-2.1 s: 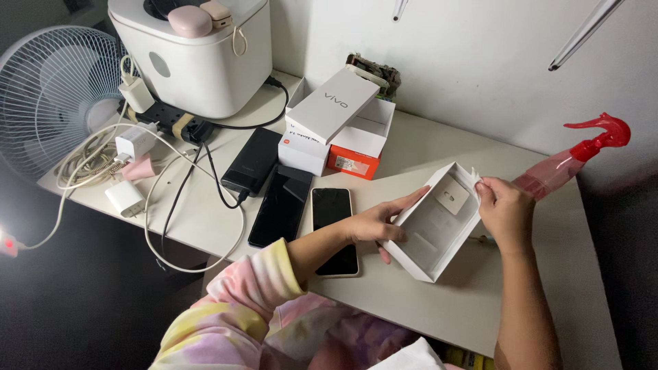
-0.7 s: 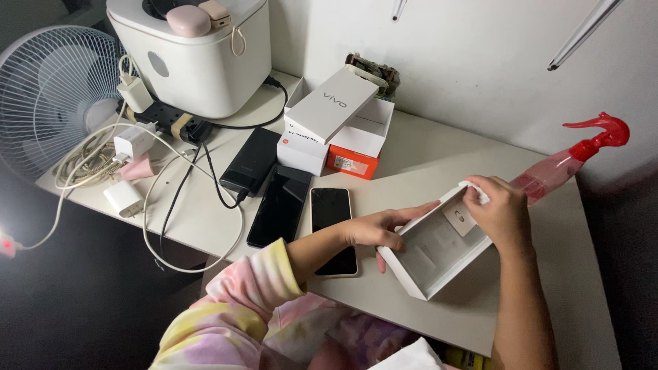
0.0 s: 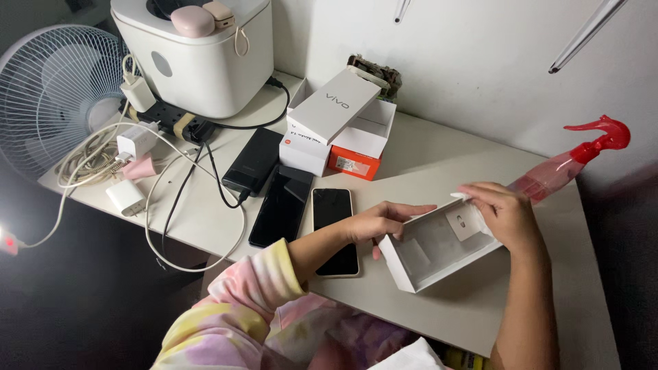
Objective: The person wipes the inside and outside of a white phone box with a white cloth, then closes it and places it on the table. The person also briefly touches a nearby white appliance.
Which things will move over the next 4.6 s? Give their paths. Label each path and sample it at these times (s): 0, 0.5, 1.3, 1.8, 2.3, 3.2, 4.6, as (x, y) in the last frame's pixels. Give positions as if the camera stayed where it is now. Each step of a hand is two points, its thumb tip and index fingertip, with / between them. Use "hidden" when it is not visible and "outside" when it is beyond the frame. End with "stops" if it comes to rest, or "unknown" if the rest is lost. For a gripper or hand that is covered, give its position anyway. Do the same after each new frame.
white phone box base: (444, 244) (444, 210) (436, 227) (438, 221) (442, 208) (441, 205) (431, 191)
white cloth: (462, 195) (500, 221) (448, 215) (458, 210) (540, 200) (497, 207) (480, 195)
left hand: (394, 237)/(435, 209) (392, 188)/(401, 161) (408, 249)/(410, 182) (413, 247)/(411, 178) (407, 236)/(398, 169) (409, 236)/(399, 170) (412, 225)/(391, 163)
right hand: (474, 197)/(462, 185) (493, 196)/(495, 185) (439, 197)/(439, 191) (451, 194)/(452, 187) (557, 183)/(559, 175) (506, 187)/(512, 184) (482, 184)/(483, 178)

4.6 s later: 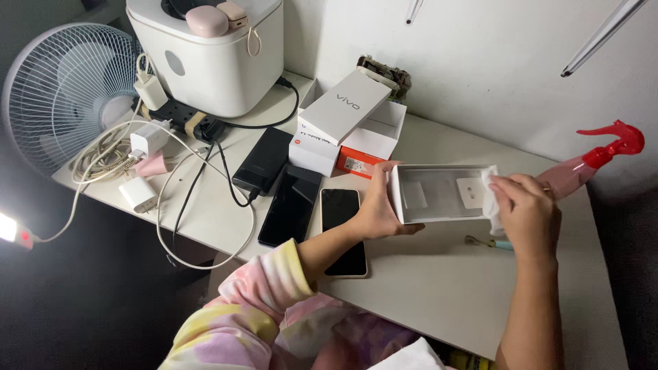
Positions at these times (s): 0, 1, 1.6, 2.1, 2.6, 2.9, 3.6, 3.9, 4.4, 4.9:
white phone box base: (442, 194) (445, 186) (448, 188) (447, 182) (451, 186) (423, 205) (418, 190) (417, 182) (452, 177) (442, 182)
white cloth: (491, 199) (445, 212) (458, 214) (416, 229) (468, 244) (492, 264) (478, 248) (481, 233) (521, 212) (488, 217)
left hand: (421, 227)/(401, 166) (424, 223)/(393, 163) (425, 225)/(397, 165) (427, 227)/(392, 166) (394, 189)/(400, 154) (385, 180)/(408, 187) (399, 201)/(406, 184) (402, 207)/(407, 181) (403, 206)/(389, 140) (413, 216)/(390, 151)
right hand: (494, 188)/(495, 182) (453, 222)/(447, 210) (465, 222)/(457, 213) (410, 233)/(415, 217) (457, 244)/(461, 236) (472, 264)/(475, 259) (470, 245)/(465, 239) (464, 242)/(472, 225) (515, 211)/(508, 202) (466, 225)/(477, 204)

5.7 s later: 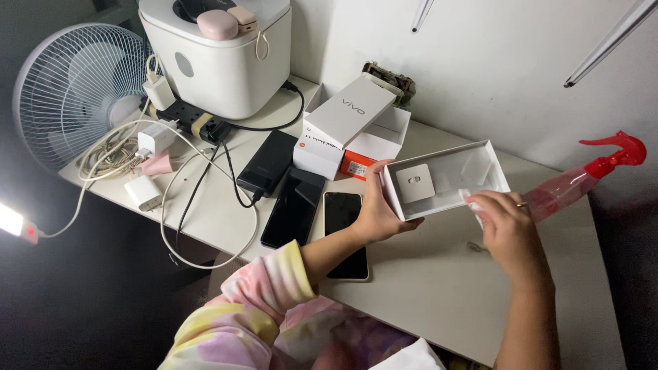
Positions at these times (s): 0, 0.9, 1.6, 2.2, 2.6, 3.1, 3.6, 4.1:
white phone box base: (445, 181) (442, 178) (448, 169) (437, 167) (441, 174) (443, 174) stops
white cloth: (472, 203) (428, 225) (395, 190) (411, 216) (465, 198) (424, 211) (503, 201) (496, 175)
right hand: (473, 211)/(469, 198) (423, 220)/(424, 207) (390, 187)/(394, 160) (423, 216)/(412, 212) (480, 200)/(468, 198) (444, 212)/(436, 219) (515, 198)/(506, 192) (494, 181)/(494, 169)

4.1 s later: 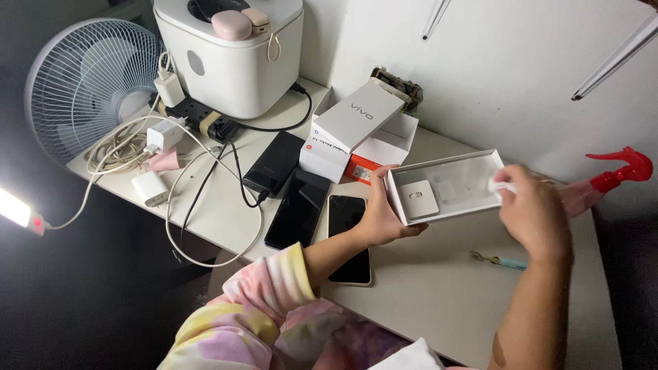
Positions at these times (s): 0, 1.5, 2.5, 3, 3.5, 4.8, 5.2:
white phone box base: (448, 188) (453, 186) (454, 193) (449, 190) (455, 184) (449, 205) (447, 215)
white cloth: (502, 186) (411, 216) (459, 194) (517, 177) (429, 199) (505, 204) (498, 209)
left hand: (425, 227)/(395, 166) (425, 228)/(396, 165) (417, 217)/(396, 177) (417, 214)/(393, 172) (417, 212)/(393, 169) (425, 236)/(392, 175) (418, 246)/(394, 187)
right hand: (500, 192)/(500, 179) (421, 223)/(412, 213) (468, 218)/(463, 187) (511, 208)/(514, 175) (438, 221)/(426, 198) (507, 217)/(503, 196) (501, 223)/(496, 202)

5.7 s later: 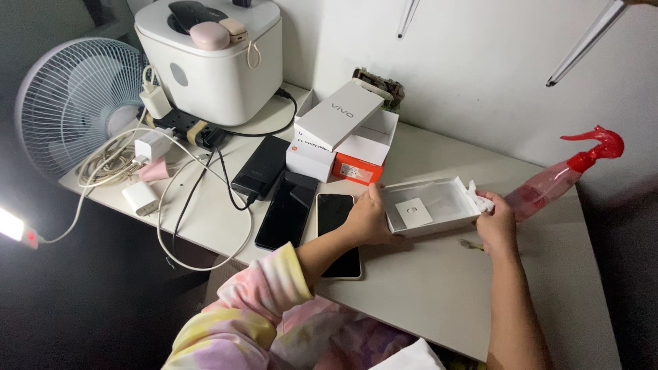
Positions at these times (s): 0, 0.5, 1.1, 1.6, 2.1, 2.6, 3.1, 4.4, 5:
white cloth: (479, 200) (494, 191) (504, 175) (512, 177) (504, 181) (494, 192) (477, 186) (433, 242) (445, 257)
white vivo box insert: (340, 114) (340, 114) (356, 105) (428, 177) (440, 200) (445, 197) (441, 195) (427, 196) (427, 196)
left hand: (404, 245)/(379, 185) (387, 218)/(378, 164) (351, 142)/(335, 98) (407, 212)/(413, 172) (422, 226)/(427, 189) (430, 225)/(428, 182) (443, 222)/(437, 184) (366, 132)/(373, 120) (361, 139)/(367, 126)
right hand: (483, 214)/(477, 196) (500, 206)/(497, 187) (515, 201)/(508, 178) (520, 194)/(517, 176) (514, 200)/(509, 182) (505, 201)/(498, 174) (482, 199)/(479, 183) (432, 242)/(434, 242) (425, 263)/(429, 243)

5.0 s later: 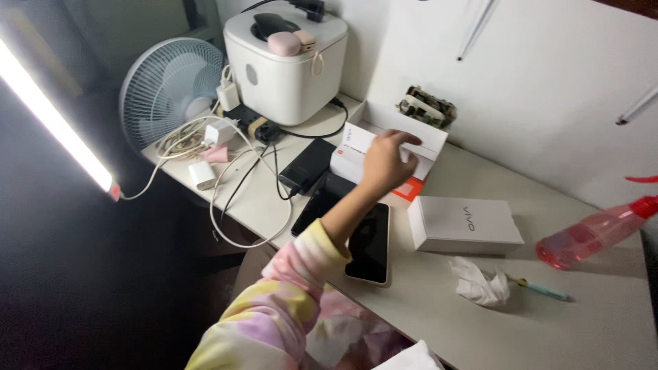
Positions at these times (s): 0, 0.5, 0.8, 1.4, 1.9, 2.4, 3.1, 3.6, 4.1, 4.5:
white vivo Y15A box lid: (399, 136) (399, 136) (399, 136) (399, 136) (399, 136) (394, 144) (459, 129) (457, 177) (469, 235) (496, 212)
left hand: (410, 155)/(418, 144) (409, 159)/(417, 147) (406, 159)/(414, 149) (408, 162)/(418, 159) (412, 157)/(406, 138) (391, 153)/(392, 150) (420, 151)/(431, 143) (424, 158)/(446, 160) (450, 193)/(466, 207) (441, 179)/(444, 179)
right hand: (459, 285)/(466, 266) (442, 269)/(444, 256) (537, 251)/(536, 240) (536, 268)/(544, 265) (537, 275)/(545, 270) (534, 278)/(546, 271) (545, 222)/(551, 221) (498, 251)/(490, 206) (546, 222)/(520, 199) (552, 215)/(545, 212)

